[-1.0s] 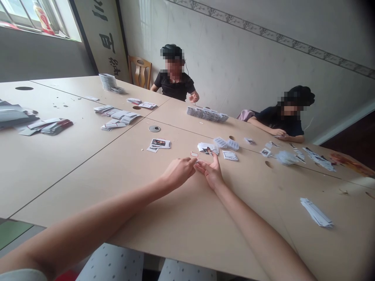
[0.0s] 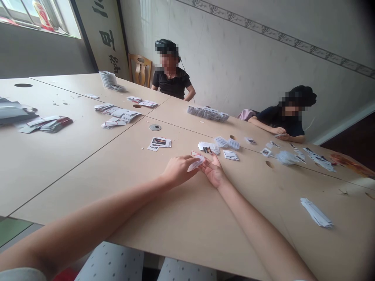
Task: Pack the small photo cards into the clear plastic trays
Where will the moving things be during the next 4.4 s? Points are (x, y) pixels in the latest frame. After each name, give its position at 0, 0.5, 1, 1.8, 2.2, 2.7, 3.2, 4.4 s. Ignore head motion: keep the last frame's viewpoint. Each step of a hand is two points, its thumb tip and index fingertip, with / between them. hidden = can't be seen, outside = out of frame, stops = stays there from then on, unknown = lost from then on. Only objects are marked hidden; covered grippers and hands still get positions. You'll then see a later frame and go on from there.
clear plastic tray: (196, 164) (197, 160) (196, 166) (197, 171) stops
left hand: (197, 167)/(200, 161) (194, 165)/(199, 164) (194, 169)/(197, 158) (199, 176)/(195, 163) stops
right hand: (204, 160)/(208, 149) (203, 162)/(208, 149) (203, 162)/(208, 149) (202, 165)/(205, 150) stops

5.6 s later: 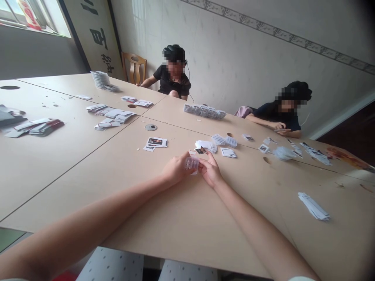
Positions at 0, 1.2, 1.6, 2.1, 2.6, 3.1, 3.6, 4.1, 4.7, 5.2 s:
small dark photo card: (200, 151) (202, 151) (203, 150) (202, 149) (201, 147) (203, 146) (201, 147) (207, 146) (206, 147) (210, 158)
left hand: (194, 168)/(191, 163) (195, 170)/(193, 163) (195, 171)/(192, 164) (195, 169)/(191, 163) (195, 167)/(189, 163) (195, 167)/(189, 162) (195, 167)/(189, 163) (197, 163)/(192, 159) (197, 162)/(193, 158) (195, 156)/(196, 154)
right hand: (199, 159)/(202, 149) (200, 160)/(204, 149) (199, 161)/(205, 149) (199, 158)/(204, 147) (199, 158)/(204, 146) (199, 159)/(204, 145) (199, 156)/(202, 146) (201, 156)/(206, 146) (201, 158)/(207, 146) (210, 158)/(210, 157)

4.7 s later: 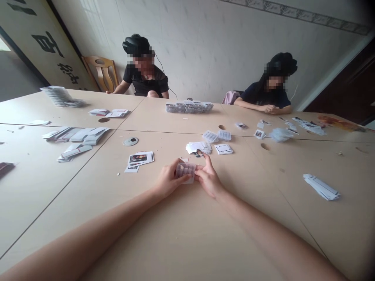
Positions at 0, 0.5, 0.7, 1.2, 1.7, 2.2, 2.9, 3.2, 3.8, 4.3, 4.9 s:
small dark photo card: (198, 154) (204, 167) (202, 170) (202, 165) (207, 154) (216, 154) (198, 172) (199, 174) (198, 171) stops
left hand: (191, 174)/(185, 169) (187, 168)/(188, 164) (189, 170)/(191, 165) (189, 168)/(192, 165) (187, 166)/(192, 169) (191, 171)/(187, 166) (193, 172)/(189, 167) (190, 167)/(191, 166) (190, 166)/(190, 166) (189, 166)/(191, 166) (193, 170)/(190, 165)
right hand: (194, 169)/(199, 151) (205, 168)/(204, 166) (200, 170)/(201, 170) (202, 167)/(201, 164) (195, 170)/(208, 152) (206, 166)/(213, 153) (194, 171)/(196, 172) (200, 165)/(199, 174) (194, 170)/(196, 172) stops

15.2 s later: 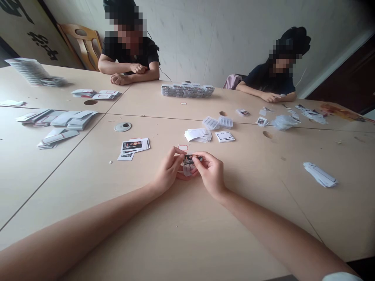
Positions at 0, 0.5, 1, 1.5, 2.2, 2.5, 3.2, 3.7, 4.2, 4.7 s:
right hand: (194, 158)/(191, 156) (194, 158)/(194, 154) (194, 158)/(199, 156) (194, 157)/(199, 155) (198, 154)/(204, 155) stops

